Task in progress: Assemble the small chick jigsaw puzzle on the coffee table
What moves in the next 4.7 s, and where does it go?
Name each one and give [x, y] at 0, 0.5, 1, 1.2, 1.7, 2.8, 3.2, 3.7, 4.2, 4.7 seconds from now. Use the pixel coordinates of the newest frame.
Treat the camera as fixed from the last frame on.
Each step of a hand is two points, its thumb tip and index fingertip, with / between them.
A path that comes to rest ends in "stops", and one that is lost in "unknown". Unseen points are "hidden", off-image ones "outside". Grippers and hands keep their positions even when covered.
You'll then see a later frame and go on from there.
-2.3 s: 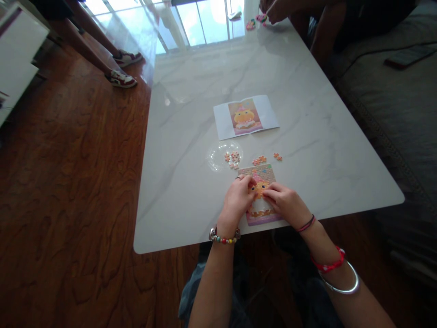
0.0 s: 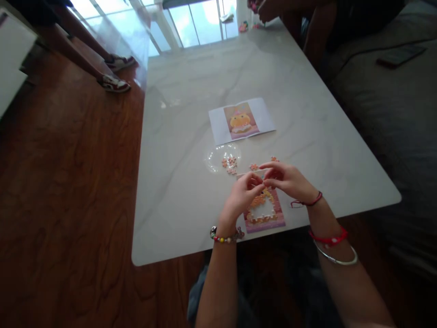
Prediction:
orange jigsaw piece: [263, 180] [267, 198] [265, 198] [265, 197] [265, 197] hidden hidden hidden hidden hidden
orange jigsaw piece: [274, 159] [274, 159] [274, 159] [274, 159] [274, 159] [271, 160] [270, 170] [267, 175] [256, 211] [254, 210]
left hand: [267, 185]/[263, 185] [253, 197]/[253, 197] [262, 199]/[258, 197] [263, 197]/[257, 195] [263, 197]/[256, 196] [253, 167]/[252, 164] [233, 175]/[234, 172] [235, 180]/[236, 176] [245, 203]/[245, 202] [249, 210]/[246, 205]
right hand: [264, 182]/[259, 169] [271, 199]/[267, 201] [268, 197]/[266, 200] [268, 202]/[266, 203] [274, 211]/[260, 202] [272, 161]/[272, 161] [270, 168]/[272, 166] [269, 173]/[268, 169] [263, 211]/[261, 212] [260, 209]/[257, 209]

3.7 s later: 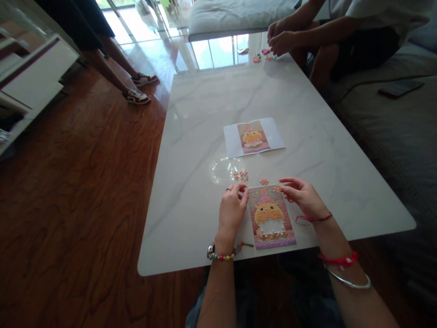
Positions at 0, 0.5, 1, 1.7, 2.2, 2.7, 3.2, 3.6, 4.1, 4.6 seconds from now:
orange jigsaw piece: [278, 190] [266, 226] [264, 224] [262, 223] [263, 222] [263, 220] hidden hidden hidden hidden
orange and white jigsaw piece: hidden hidden hidden hidden hidden hidden hidden hidden [241, 175] [232, 181]
left hand: [247, 192]/[248, 189] [255, 217]/[255, 216] [259, 224]/[255, 218] [256, 222]/[255, 213] [258, 221]/[254, 213] [258, 221]/[256, 213] [236, 183]/[234, 179] [233, 177]/[232, 170] [233, 178]/[234, 173] [233, 182]/[234, 183]
right hand: [281, 188]/[278, 184] [273, 227]/[271, 227] [270, 224]/[267, 224] [270, 223]/[265, 223] [273, 231]/[263, 228] [273, 229]/[265, 226] [278, 181]/[271, 180] [255, 176]/[251, 171] [252, 173]/[249, 167] [241, 178]/[236, 176]

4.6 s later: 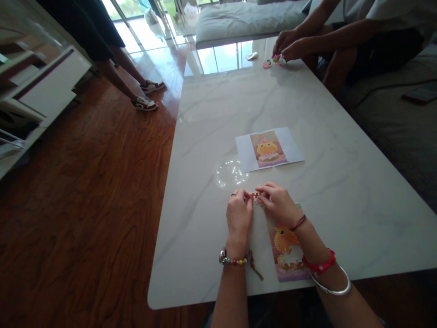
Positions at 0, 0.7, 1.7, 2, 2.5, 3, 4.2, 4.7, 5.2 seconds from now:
orange and white jigsaw piece: [253, 195] [260, 198] [295, 242] [297, 249] [292, 253] [302, 246] [315, 220] stops
orange and white jigsaw piece: [248, 198] [256, 200] [271, 223] [273, 230] [275, 228] [286, 227] [288, 245] stops
left hand: [250, 198]/[251, 200] [262, 202]/[260, 198] [270, 227]/[275, 226] [272, 234]/[276, 233] [275, 231]/[278, 230] [285, 232]/[289, 231] [280, 248]/[286, 233] [281, 252]/[291, 235] [275, 251]/[289, 234]
right hand: [259, 195]/[253, 193] [262, 202]/[260, 199] [299, 245]/[297, 245] [304, 254]/[300, 253] [299, 257]/[293, 257] [307, 250]/[301, 252] [290, 249]/[292, 249] [290, 249]/[290, 249] [292, 252]/[287, 249]

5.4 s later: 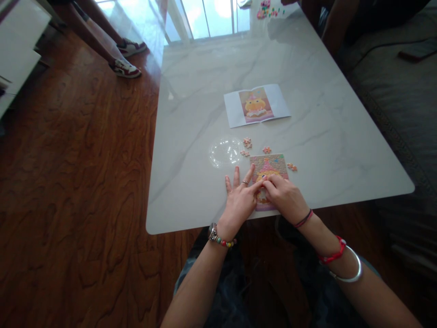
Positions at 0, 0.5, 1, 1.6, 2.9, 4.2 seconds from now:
left hand: [256, 192]/[266, 179] [257, 192]/[266, 179] [258, 191]/[264, 181] [261, 184]/[267, 177] [267, 180]/[269, 171] [273, 197]/[279, 184]
right hand: [266, 187]/[265, 188] [265, 191]/[266, 193] [264, 187]/[264, 190] [267, 191]/[266, 191] [290, 189]/[285, 189] [283, 193]/[276, 187]

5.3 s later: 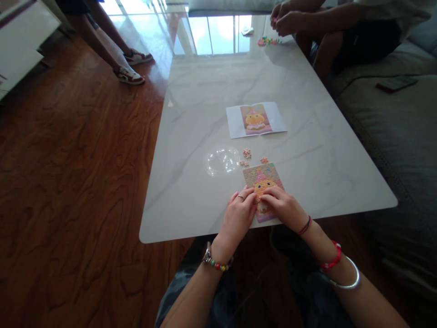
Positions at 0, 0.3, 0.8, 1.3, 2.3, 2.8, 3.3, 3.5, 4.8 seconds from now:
orange-pink jigsaw piece: [264, 160] [264, 160] [264, 160] [264, 160] [264, 160] [263, 161] [268, 184] [269, 191] [267, 198]
left hand: [257, 205]/[261, 197] [256, 199]/[259, 197] [255, 196]/[258, 196] [257, 197]/[257, 195] [257, 197]/[259, 194] [244, 183]/[247, 180] [249, 186]/[251, 184] [251, 189]/[255, 187] [256, 198]/[259, 190]
right hand: [265, 201]/[260, 202] [263, 204]/[257, 204] [267, 204]/[260, 201] [264, 205]/[259, 205] [271, 205]/[262, 206] [261, 155]/[258, 151] unknown

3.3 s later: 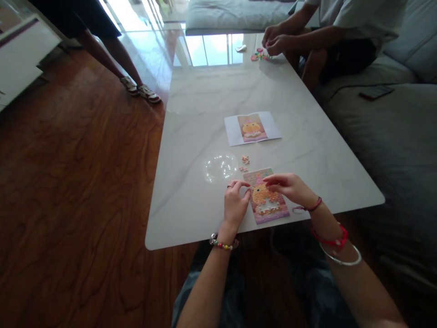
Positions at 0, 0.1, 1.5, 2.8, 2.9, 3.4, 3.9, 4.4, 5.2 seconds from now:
orange-pink jigsaw piece: [266, 187] [268, 194] [266, 201] [266, 200] [266, 200] [266, 202] hidden hidden hidden
pink and white jigsaw piece: [245, 158] [245, 158] [245, 158] [245, 158] [245, 158] [245, 158] [245, 159] [267, 176] [260, 208]
left hand: [249, 190]/[251, 188] [251, 193]/[255, 190] [256, 200]/[258, 193] [265, 206]/[267, 206] [264, 205]/[265, 206] [260, 203]/[263, 205] [234, 178]/[239, 176] [237, 182]/[240, 179] [255, 208]/[256, 189]

